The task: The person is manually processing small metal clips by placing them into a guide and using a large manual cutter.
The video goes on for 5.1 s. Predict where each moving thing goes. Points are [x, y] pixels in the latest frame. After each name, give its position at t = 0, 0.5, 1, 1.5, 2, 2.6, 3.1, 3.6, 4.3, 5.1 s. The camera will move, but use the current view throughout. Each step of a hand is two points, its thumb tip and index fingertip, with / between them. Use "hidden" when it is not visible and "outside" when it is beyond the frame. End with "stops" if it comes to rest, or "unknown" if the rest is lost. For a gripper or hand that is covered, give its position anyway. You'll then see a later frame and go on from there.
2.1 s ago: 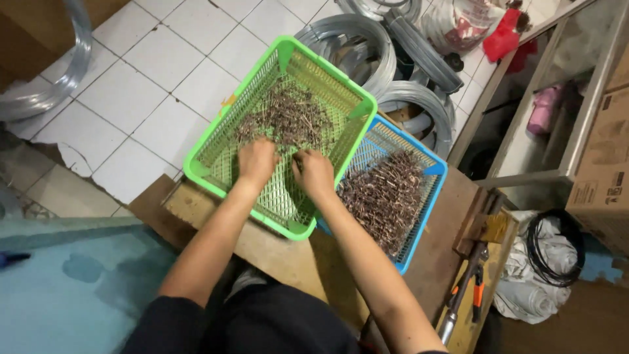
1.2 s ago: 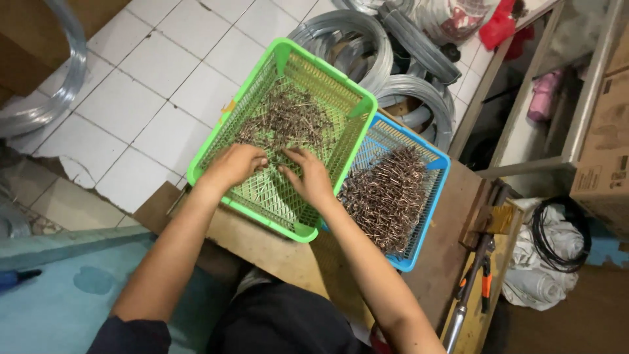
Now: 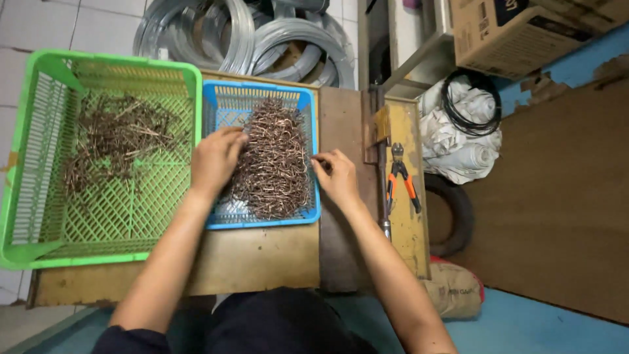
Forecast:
long steel cutter lever: [384, 202] [384, 202] [384, 202] [384, 202] [384, 202] [386, 210] [391, 206] [399, 204] [389, 207] [395, 213]
small copper wire clip: [244, 146] [232, 156] [252, 143] [314, 141] [347, 144] [360, 148] [354, 142] [359, 140] [372, 137] [374, 139]
left hand: [246, 138]/[247, 139] [231, 164]/[231, 158] [246, 150]/[242, 144] [312, 142]/[312, 141] [343, 148]/[344, 142] [357, 147]/[358, 146] [349, 140]/[351, 136] [358, 141]/[359, 139] [369, 137]/[369, 134] [371, 137]/[370, 136]
right hand: [312, 163]/[313, 158] [249, 150]/[250, 151] [260, 140]/[262, 136] [321, 140]/[323, 137] [375, 140]/[370, 143] [384, 203]/[390, 208] [386, 213]/[389, 218] [397, 210]/[399, 216] [385, 213]/[387, 218] [393, 184]/[374, 218]

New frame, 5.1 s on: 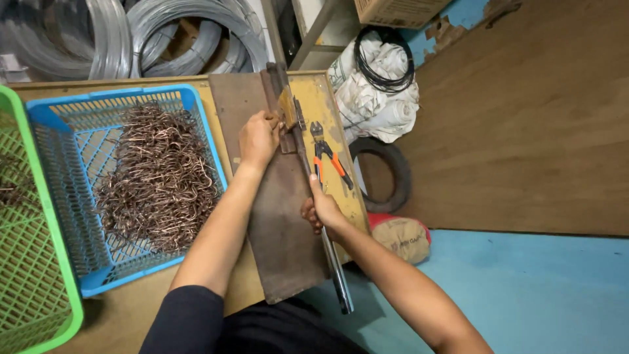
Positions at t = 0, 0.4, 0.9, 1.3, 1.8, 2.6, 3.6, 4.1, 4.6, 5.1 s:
long steel cutter lever: [319, 206] [316, 196] [311, 192] [308, 195] [316, 201] [328, 192] [310, 184] stops
small copper wire clip: [284, 127] [284, 127] [281, 127] [279, 130] [280, 128] [280, 148] [175, 196] [132, 106] hidden hidden
left hand: [280, 126]/[279, 124] [277, 124]/[277, 117] [281, 127]/[282, 125] [281, 128]/[279, 127] [281, 131]/[280, 131] [275, 148]/[274, 147] [162, 206]/[167, 203] [120, 110]/[119, 107] [118, 128]/[118, 119] outside
right hand: [311, 176]/[301, 215] [305, 177]/[300, 210] [305, 176]/[302, 208] [305, 180]/[306, 203] [309, 182]/[307, 192] [321, 182]/[324, 189] [186, 200]/[182, 190] [147, 106]/[140, 98] [172, 122]/[145, 111] outside

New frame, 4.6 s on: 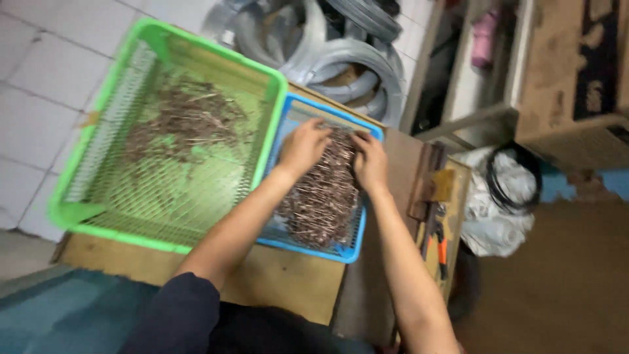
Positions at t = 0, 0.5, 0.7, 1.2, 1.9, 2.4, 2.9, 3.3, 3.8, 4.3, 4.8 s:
long steel cutter lever: [425, 241] [425, 241] [425, 241] [425, 241] [425, 241] [425, 241] [420, 272] [450, 283] [437, 282] [425, 276] [428, 272]
small copper wire clip: hidden hidden hidden [190, 167] [283, 171] [381, 191] [421, 192] [419, 196] [429, 202] stops
left hand: [329, 139]/[332, 133] [185, 182]/[183, 181] [193, 194]/[186, 186] [190, 194]/[187, 188] [262, 176]/[266, 169] [365, 190]/[366, 187] [409, 192]/[409, 188] [411, 194]/[407, 192] [422, 197]/[428, 198] [426, 205]/[430, 197] [429, 205]/[430, 202]
right hand: [360, 152]/[350, 136] [219, 169]/[216, 160] [187, 167]/[196, 164] [193, 161]/[197, 157] [298, 171]/[299, 170] [403, 218]/[415, 213] [427, 273]/[418, 276] [466, 277]/[445, 281] [447, 277]/[438, 278] [442, 258]/[405, 261] [437, 251]/[408, 277]

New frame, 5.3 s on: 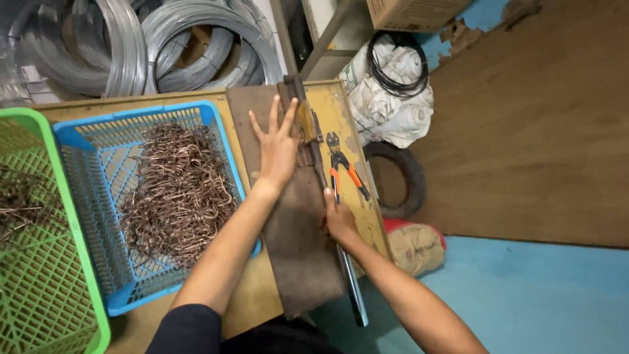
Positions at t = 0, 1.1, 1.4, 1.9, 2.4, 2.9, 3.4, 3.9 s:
long steel cutter lever: [329, 206] [339, 216] [350, 208] [328, 213] [323, 190] stops
small copper wire clip: [302, 143] [304, 144] [308, 167] [269, 204] [167, 169] [162, 128] hidden hidden
left hand: [301, 143]/[301, 136] [301, 150]/[300, 146] [300, 171]/[298, 165] [257, 210]/[254, 204] [157, 173]/[153, 167] [151, 139]/[148, 131] [64, 227]/[72, 217] outside
right hand: [323, 192]/[319, 221] [347, 184]/[332, 207] [340, 190]/[338, 195] [324, 213]/[331, 210] [186, 176]/[172, 168] [189, 132]/[178, 128] [109, 162]/[94, 154] outside

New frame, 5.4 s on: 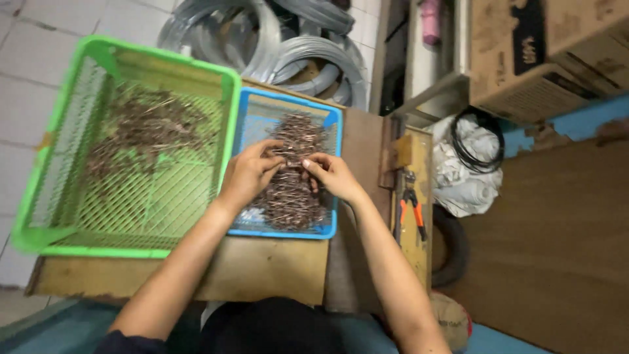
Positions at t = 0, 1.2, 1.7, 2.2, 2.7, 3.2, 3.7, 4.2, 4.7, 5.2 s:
long steel cutter lever: [398, 221] [425, 233] [418, 234] [404, 233] [408, 233] [402, 228] [399, 228] [403, 237] [430, 235] [396, 236]
small copper wire clip: [294, 163] [381, 166] [387, 167] [390, 168] [391, 166] [396, 168] [394, 166] [391, 168] [392, 189] [349, 220]
left hand: [282, 166]/[286, 163] [375, 165]/[376, 162] [382, 165]/[381, 164] [387, 167]/[386, 166] [388, 166]/[387, 164] [396, 160]/[401, 144] [394, 166]/[395, 147] [389, 169]/[390, 165] [386, 190]/[386, 186] [339, 221]/[341, 218]
right hand: [305, 162]/[301, 164] [425, 217]/[420, 231] [415, 221]/[414, 233] [406, 226]/[395, 236] [412, 214]/[390, 242] [405, 209]/[382, 240] [399, 212]/[382, 238] [420, 217]/[402, 233] [438, 207]/[425, 228] [394, 230]/[401, 233]

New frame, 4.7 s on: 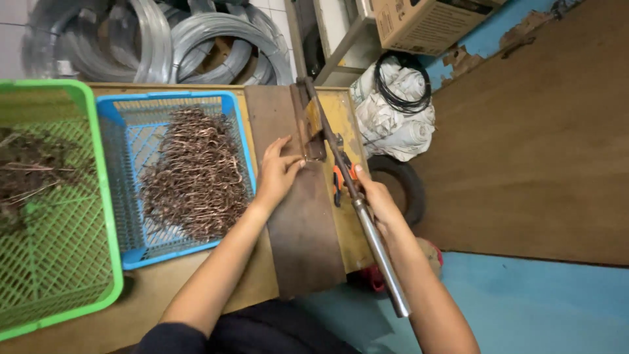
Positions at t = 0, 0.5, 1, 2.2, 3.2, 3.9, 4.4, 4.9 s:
long steel cutter lever: [355, 197] [331, 205] [328, 198] [328, 198] [328, 198] [328, 198] [330, 200] [348, 195]
small copper wire clip: [311, 160] [263, 210] [208, 231] hidden hidden hidden hidden hidden
small copper wire clip: hidden hidden hidden hidden [14, 209] [249, 167] [291, 139] [297, 133]
left hand: [304, 163]/[303, 158] [253, 214]/[253, 211] [198, 231]/[199, 226] [31, 244]/[24, 235] [1, 222]/outside [235, 171]/[238, 166] [285, 138]/[286, 135] [286, 139]/[285, 136]
right hand: [354, 166]/[349, 191] [325, 200]/[336, 200] [219, 235]/[213, 229] [71, 222]/[69, 216] [38, 201]/[33, 180] [297, 166]/[301, 159] [328, 199]/[330, 208] [347, 192]/[346, 202]

